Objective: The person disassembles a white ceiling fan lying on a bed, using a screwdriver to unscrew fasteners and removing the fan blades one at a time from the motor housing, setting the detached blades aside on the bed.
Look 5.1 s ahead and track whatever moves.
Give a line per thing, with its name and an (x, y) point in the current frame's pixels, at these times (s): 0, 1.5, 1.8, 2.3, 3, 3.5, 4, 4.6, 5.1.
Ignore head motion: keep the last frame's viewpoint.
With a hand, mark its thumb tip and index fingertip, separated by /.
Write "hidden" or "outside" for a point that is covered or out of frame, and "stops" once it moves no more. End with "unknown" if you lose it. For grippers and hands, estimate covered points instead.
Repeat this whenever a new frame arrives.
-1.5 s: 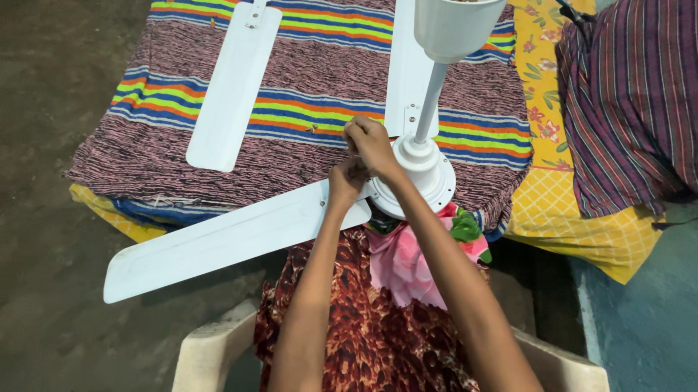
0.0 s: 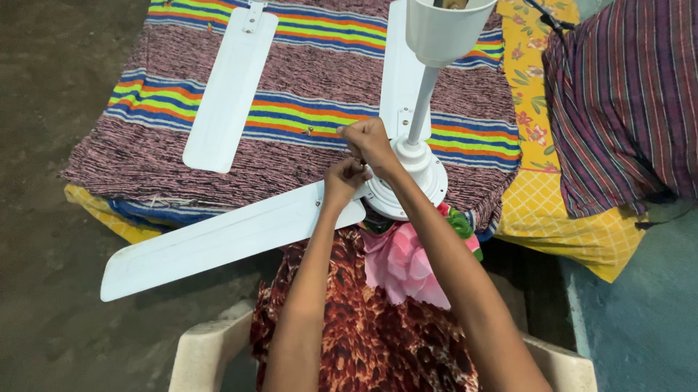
dark-handled screwdriver: (361, 160) hidden (357, 145) (359, 144) (360, 159) (364, 152) (364, 156) (365, 161) (368, 150)
left hand: (371, 168)/(365, 168) (376, 175)/(358, 174) (371, 172)/(361, 169) (370, 173)/(362, 170) (343, 151)/(368, 164) (366, 168)/(371, 168) stops
right hand: (338, 124)/(360, 145) (322, 129)/(353, 143) (334, 139)/(345, 126) (347, 144)/(360, 142) (355, 148)/(352, 138) (360, 151)/(352, 131) (353, 149)/(367, 148) (367, 171)/(360, 152) (355, 148)/(369, 136)

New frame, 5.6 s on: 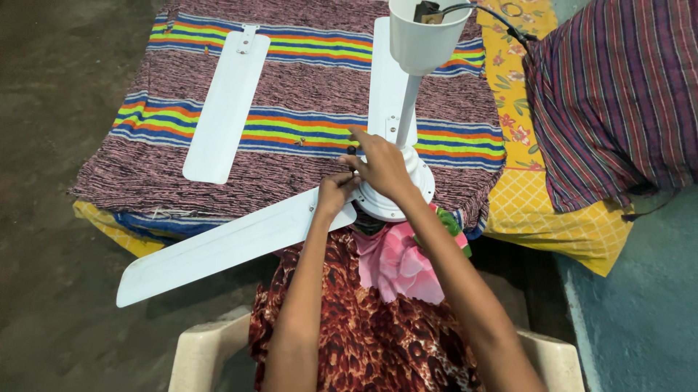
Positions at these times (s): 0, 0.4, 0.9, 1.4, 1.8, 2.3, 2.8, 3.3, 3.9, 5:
right hand: (343, 157)/(351, 134) (342, 154)/(352, 146) (356, 154)/(346, 142) (348, 153)/(350, 143) (355, 164)/(338, 147) (335, 155)/(350, 158) (353, 158)/(345, 152) (339, 156)/(349, 155) (346, 153)/(346, 137) (353, 160)/(338, 145)

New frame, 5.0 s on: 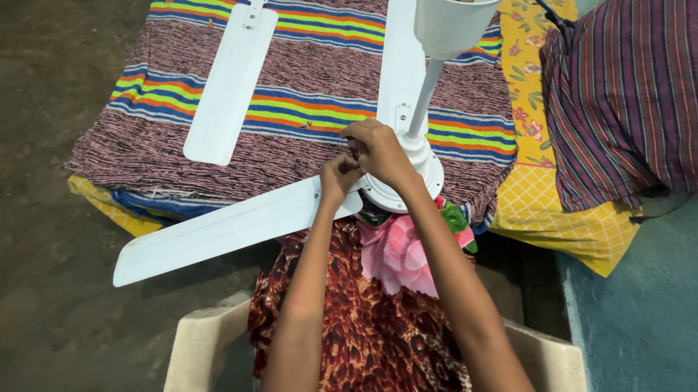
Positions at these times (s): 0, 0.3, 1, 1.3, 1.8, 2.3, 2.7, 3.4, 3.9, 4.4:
white fan blade: (234, 226) (234, 226) (235, 227) (236, 226) (234, 226) (235, 224) (237, 222) (253, 216) stops
dark-handled screwdriver: (353, 150) (352, 141) (356, 144) (362, 141) (397, 235) (366, 254) (362, 248) (371, 257) (377, 280) (376, 282)
small metal screw: hidden hidden hidden hidden (354, 173) (357, 173) hidden hidden hidden (387, 201)
left hand: (368, 166)/(361, 166) (368, 165)/(360, 165) (361, 165)/(362, 158) (359, 165)/(362, 155) (351, 172)/(363, 158) (356, 174)/(367, 164) (365, 171)/(367, 165) (371, 178)/(370, 175) (389, 200)/(385, 200) (381, 199)/(390, 194)
right hand: (359, 148)/(345, 132) (346, 144)/(349, 131) (358, 141)/(345, 127) (377, 138)/(359, 117) (405, 178)/(395, 187) (343, 200)/(344, 211) (346, 202)/(346, 204) (354, 213)/(351, 215) (363, 233)/(360, 232) (363, 231)/(360, 233)

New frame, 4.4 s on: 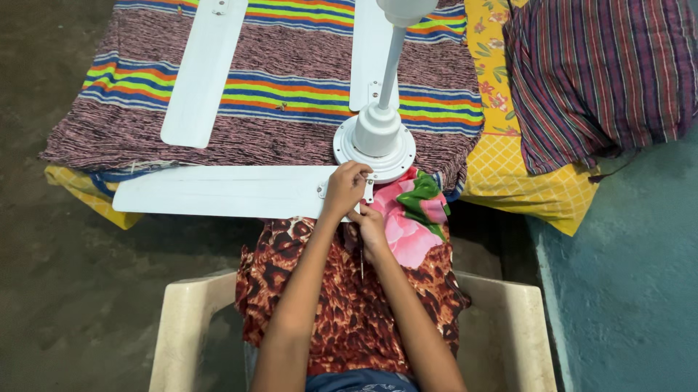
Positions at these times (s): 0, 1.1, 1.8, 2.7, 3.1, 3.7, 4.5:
small metal screw: (368, 177) hidden hidden (353, 175) (342, 165) (302, 149) (284, 120)
left hand: (362, 176)/(370, 171) (370, 181)/(365, 178) (370, 182)/(371, 178) (366, 171)/(364, 169) (352, 159)/(351, 154) (309, 143)/(305, 141) (290, 116)/(287, 114)

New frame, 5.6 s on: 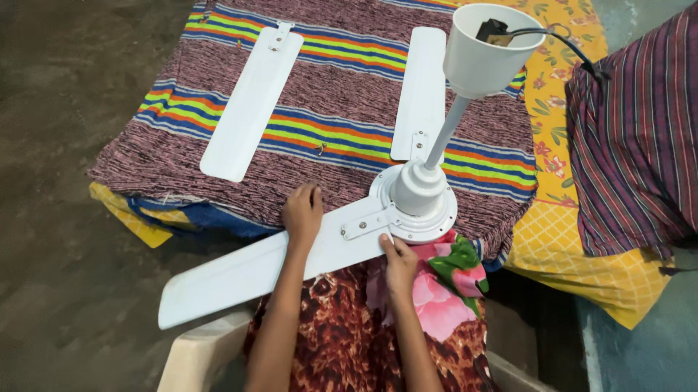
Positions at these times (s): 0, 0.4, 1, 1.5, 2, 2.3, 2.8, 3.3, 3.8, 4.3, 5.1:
white fan blade: (277, 261) (283, 257) (290, 247) (287, 246) (289, 242) (291, 240) (291, 237) (288, 233) (299, 210) (377, 187) (348, 112)
dark-handled screwdriver: hidden (420, 257) (347, 168) (354, 183) (356, 191) stops
left hand: (318, 189)/(314, 183) (340, 219)/(330, 212) (355, 229)/(348, 220) (355, 226)/(348, 215) (353, 223)/(347, 211) (351, 220)/(345, 207) (333, 212)/(325, 201) (304, 205)/(300, 206) (290, 178)/(289, 176) (293, 163)/(294, 162) (279, 142)/(287, 142)
right hand: (384, 238)/(380, 245) (412, 232)/(412, 236) (320, 198)/(323, 191) (327, 199)/(331, 194) (389, 233)/(403, 219) (394, 243)/(393, 241) (395, 242)/(394, 238) (405, 241)/(400, 239) (426, 244)/(396, 234) (307, 258)/(312, 231) (283, 235)/(286, 228)

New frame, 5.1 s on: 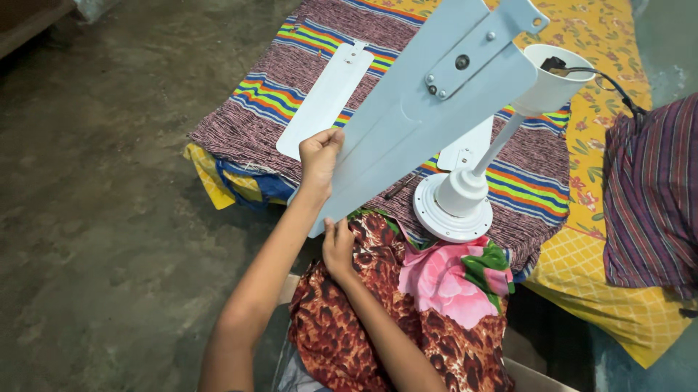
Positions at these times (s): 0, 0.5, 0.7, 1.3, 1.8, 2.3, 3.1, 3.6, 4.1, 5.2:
white fan blade: (406, 118) (392, 122) (375, 117) (337, 137) (331, 145) (338, 126) (333, 107) (335, 102) (332, 97) (323, 105)
left hand: (343, 132)/(348, 134) (343, 155)/(339, 148) (330, 160)/(328, 156) (306, 160)/(308, 162) (310, 159)/(315, 149) (312, 162)/(317, 156) (309, 163)/(298, 146) (328, 171)/(310, 163) (313, 171)/(306, 166) (305, 175)/(310, 173)
right hand: (328, 214)/(330, 209) (338, 204)/(340, 198) (336, 201)/(338, 193) (311, 215)/(322, 197) (320, 206)/(326, 191) (334, 170)/(336, 160) (326, 148)/(330, 140) (326, 133)/(333, 127) (315, 125)/(323, 120) (304, 151)/(324, 163)

